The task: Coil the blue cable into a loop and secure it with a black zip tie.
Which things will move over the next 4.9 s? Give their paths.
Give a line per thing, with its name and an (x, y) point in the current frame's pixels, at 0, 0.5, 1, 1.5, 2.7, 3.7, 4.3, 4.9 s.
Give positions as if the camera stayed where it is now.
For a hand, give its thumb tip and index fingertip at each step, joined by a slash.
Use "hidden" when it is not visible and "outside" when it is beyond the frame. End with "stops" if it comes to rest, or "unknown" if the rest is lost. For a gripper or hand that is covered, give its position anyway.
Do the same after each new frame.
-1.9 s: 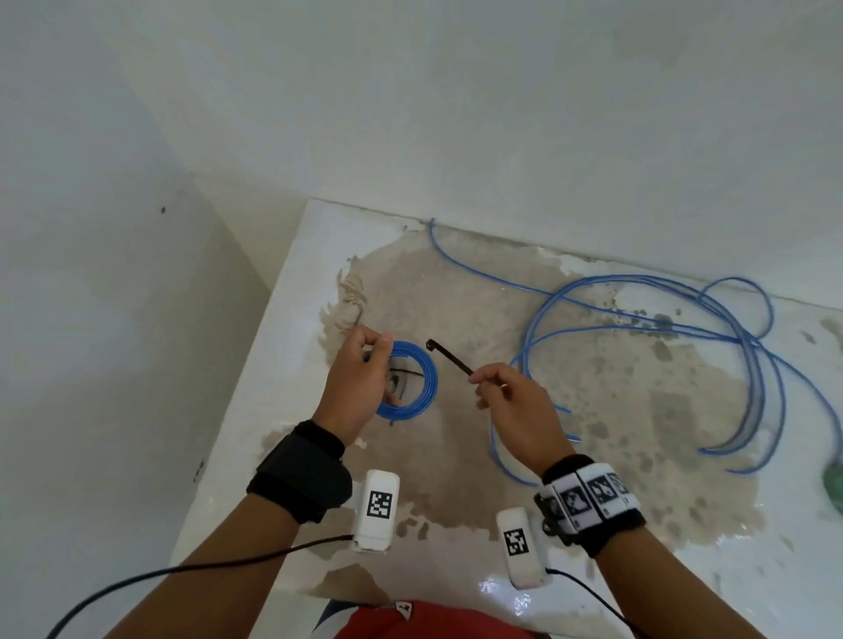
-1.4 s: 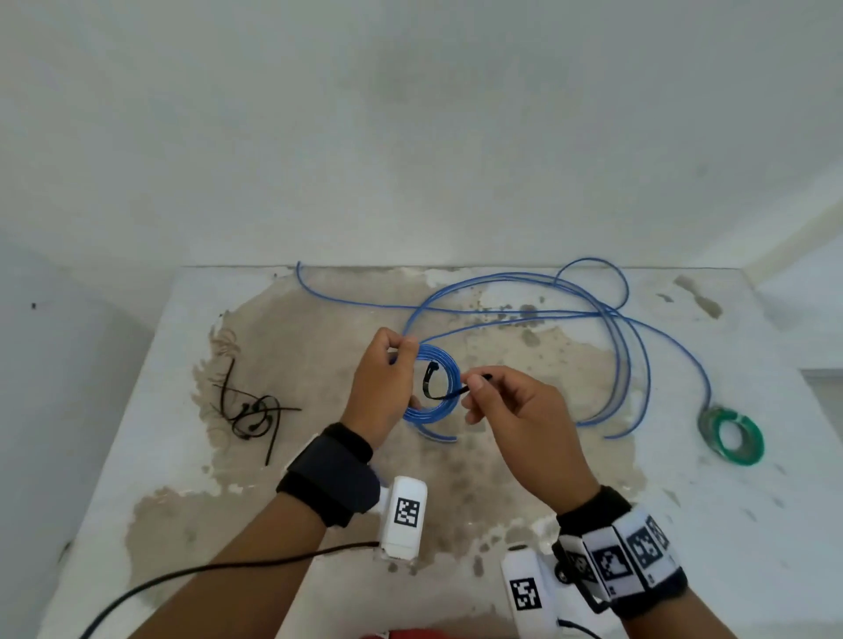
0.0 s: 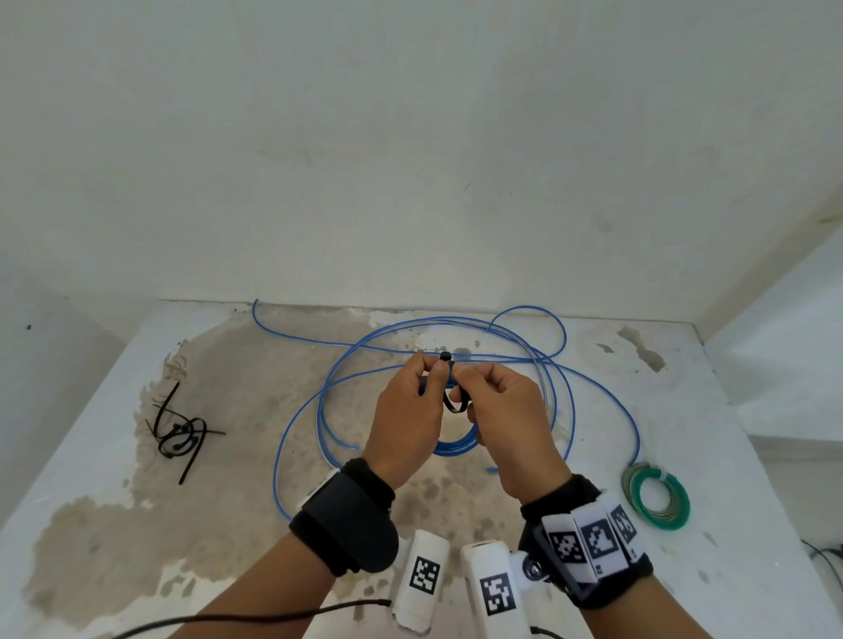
small coiled blue cable: (450, 419) (454, 422) (450, 416) (452, 419) (465, 445) (456, 436) (450, 425) (449, 417)
black zip tie: (453, 387) (459, 389) (455, 379) (458, 381) (475, 377) (470, 347) (451, 377) (448, 370)
left hand: (442, 361)/(454, 381) (448, 366)/(463, 381) (446, 365)/(461, 363) (449, 374)/(466, 370) (463, 389)/(458, 409) (449, 377)/(452, 396) (440, 371)/(447, 386) (437, 363)/(443, 377)
right hand: (461, 366)/(452, 382) (464, 368)/(453, 384) (463, 356)/(449, 380) (468, 357)/(457, 382) (481, 320)/(478, 343) (456, 362)/(456, 377) (466, 387)/(456, 405) (454, 427)/(459, 427)

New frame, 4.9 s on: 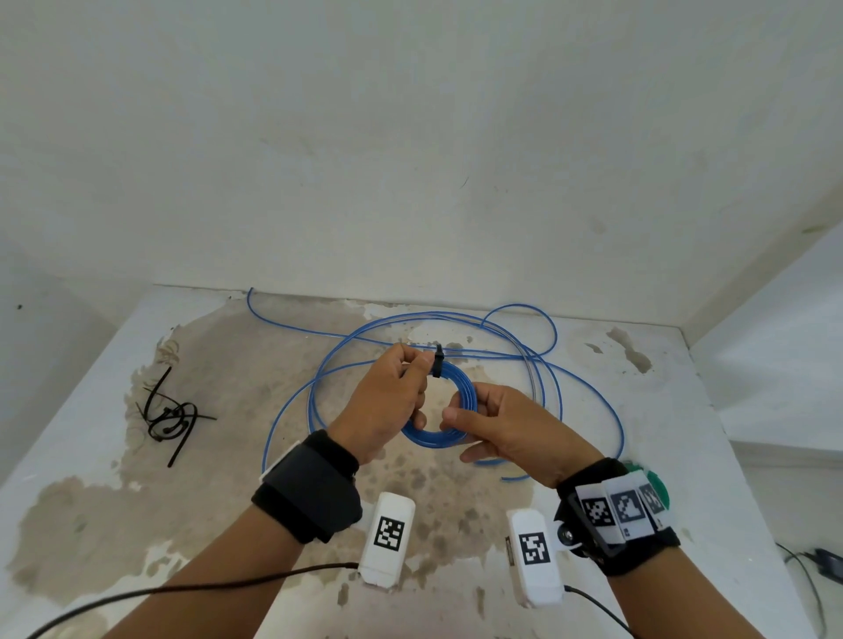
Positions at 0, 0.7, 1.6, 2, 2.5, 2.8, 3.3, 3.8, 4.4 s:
small coiled blue cable: (439, 406) (437, 417) (442, 424) (437, 429) (424, 420) (418, 407) (430, 388) (434, 378) (423, 398)
black zip tie: (439, 360) (441, 371) (461, 342) (459, 343) (445, 340) (426, 342) (436, 340) (441, 335) (426, 351)
left hand: (429, 353)/(434, 366) (433, 361)/(432, 380) (448, 360)/(450, 377) (448, 373)/(442, 393) (435, 360)/(428, 378) (427, 352)/(426, 366) (412, 371)/(419, 374) (410, 358)/(424, 366) (410, 346)/(425, 359)
right hand: (443, 415)/(447, 416) (460, 358)/(440, 378) (450, 356)/(453, 369) (447, 351)/(446, 363) (446, 338)/(436, 355) (426, 405)/(421, 414) (448, 374)/(432, 381) (456, 371)/(439, 373) (445, 395)/(433, 395)

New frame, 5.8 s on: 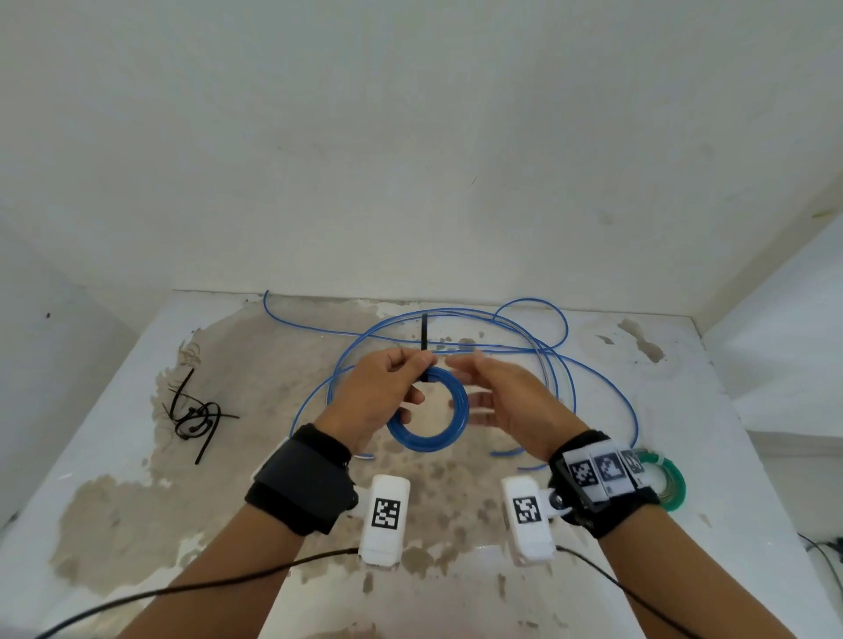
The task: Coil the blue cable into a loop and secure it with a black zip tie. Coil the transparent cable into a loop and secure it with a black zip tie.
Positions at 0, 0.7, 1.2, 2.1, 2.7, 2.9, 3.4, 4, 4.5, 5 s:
small coiled blue cable: (428, 410) (386, 445) (479, 436) (692, 491) (663, 499) stops
black zip tie: (424, 341) (393, 384) (479, 379) (708, 443) (670, 452) stops
transparent bluish cable: (342, 370) (342, 370) (342, 370) (342, 370) (342, 370) (342, 370) (342, 370) (342, 370) (385, 320) (446, 319)
left hand: (427, 353)/(437, 365) (390, 379)/(405, 392) (490, 373)/(498, 392) (476, 538)/(466, 504) (477, 545)/(467, 501) (477, 545)/(468, 500) (478, 529)/(470, 506) (339, 415)/(330, 392) (351, 382)/(356, 383) (435, 362)/(445, 367)
right hand: (475, 360)/(444, 372) (408, 485)/(397, 453) (518, 477)/(496, 447) (676, 505)/(668, 499) (652, 525)/(648, 506) (647, 530)/(648, 505) (607, 522)/(602, 507) (423, 452)/(415, 460) (450, 349)/(458, 363) (471, 345)/(490, 319)

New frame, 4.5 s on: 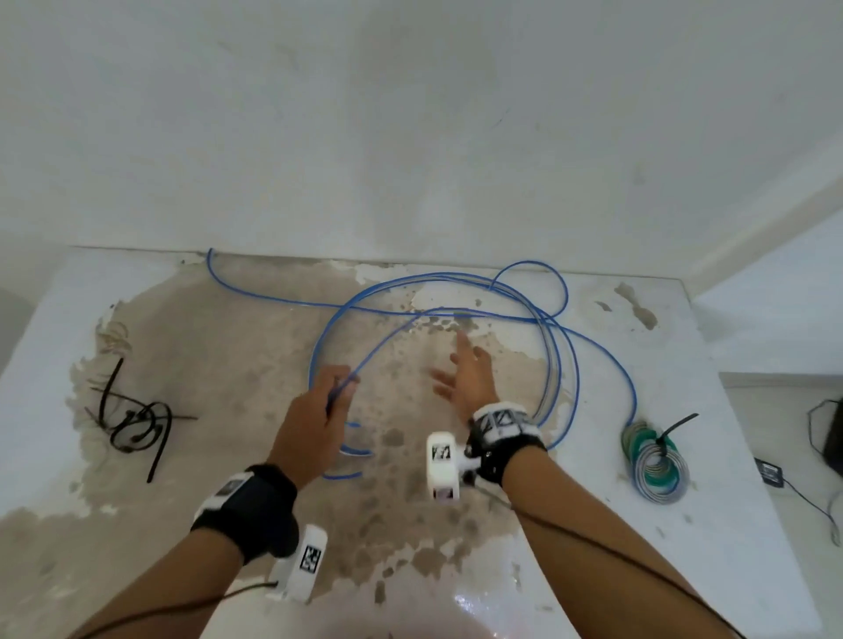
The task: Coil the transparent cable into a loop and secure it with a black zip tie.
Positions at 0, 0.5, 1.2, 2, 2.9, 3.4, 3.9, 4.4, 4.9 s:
transparent bluish cable: (408, 321) (461, 339) (450, 228) (409, 325) (419, 305) (422, 294) (424, 311) (414, 356) (410, 365)
left hand: (351, 384)/(357, 385) (474, 373)/(483, 376) (506, 291)/(520, 309) (448, 338)/(452, 366) (398, 348)/(411, 352) (395, 349)/(416, 324) (384, 330)/(415, 336) (399, 346)/(418, 371) (402, 352)/(410, 359)
right hand: (458, 331)/(461, 343) (484, 328)/(502, 295) (541, 297)/(523, 266) (521, 316)/(499, 330) (482, 350)/(463, 362) (456, 321)/(439, 340) (416, 350)/(410, 365) (431, 344)/(414, 348) (419, 362)/(412, 370)

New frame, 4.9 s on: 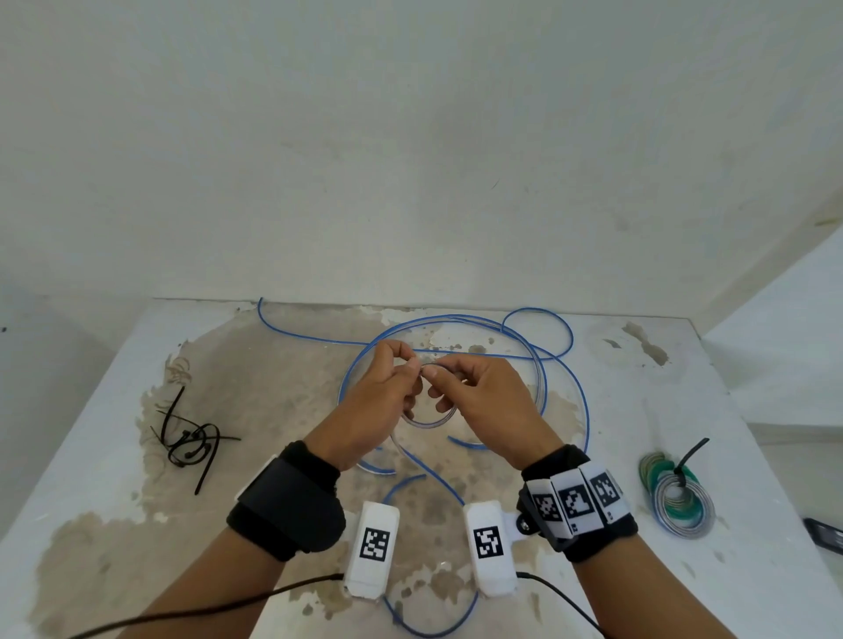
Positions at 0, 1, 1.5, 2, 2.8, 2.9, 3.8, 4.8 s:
transparent bluish cable: (429, 397) (368, 318) (380, 356) (418, 395) (431, 424) (432, 429) (522, 452) (567, 425)
left hand: (414, 359)/(421, 365) (334, 303)/(351, 316) (344, 327)/(358, 343) (398, 356)/(405, 379) (432, 374)/(429, 409) (432, 365)/(434, 410) (516, 387)/(516, 426) (534, 414)/(547, 399)
right hand: (426, 363)/(422, 372) (417, 389)/(401, 427) (442, 359)/(428, 371) (440, 365)/(433, 383) (452, 403)/(438, 363) (456, 409)/(438, 366) (527, 416)/(519, 431) (572, 402)/(565, 403)

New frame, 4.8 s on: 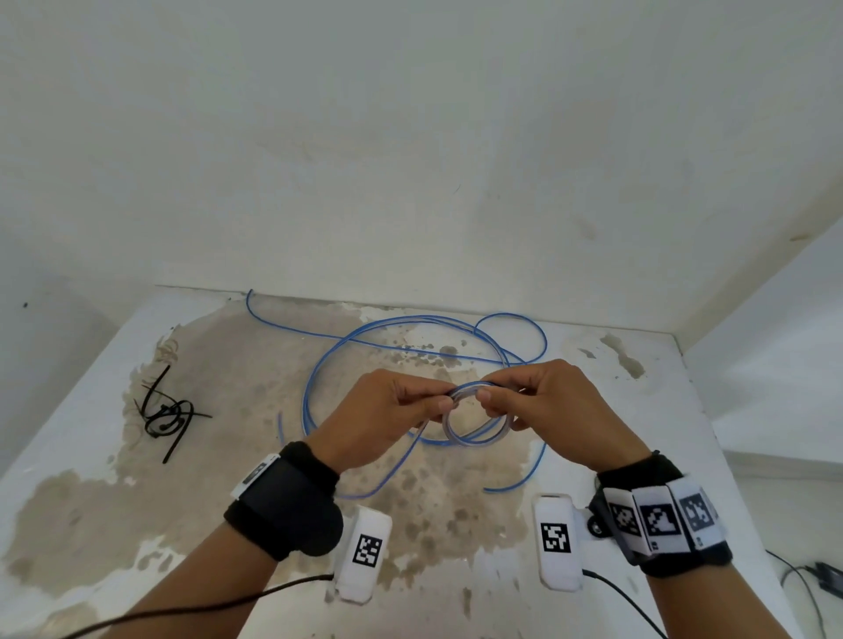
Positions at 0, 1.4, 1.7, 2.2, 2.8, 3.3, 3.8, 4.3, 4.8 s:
transparent bluish cable: (476, 414) (460, 371) (422, 264) (374, 300) (406, 365) (425, 398) (392, 352) (436, 395) (442, 415)
left hand: (448, 401)/(463, 388) (441, 364)/(454, 355) (403, 269)/(411, 252) (358, 315)/(364, 303) (385, 369)/(394, 361) (404, 393)/(414, 388) (377, 358)/(386, 356) (414, 395)/(423, 387) (402, 358)/(407, 348)
right hand: (480, 392)/(473, 392) (478, 343)/(465, 347) (470, 323)/(457, 322) (429, 340)/(409, 350) (444, 371)/(427, 360) (446, 391)/(432, 391) (460, 394)/(445, 399) (462, 382)/(443, 378) (461, 405)/(445, 413)

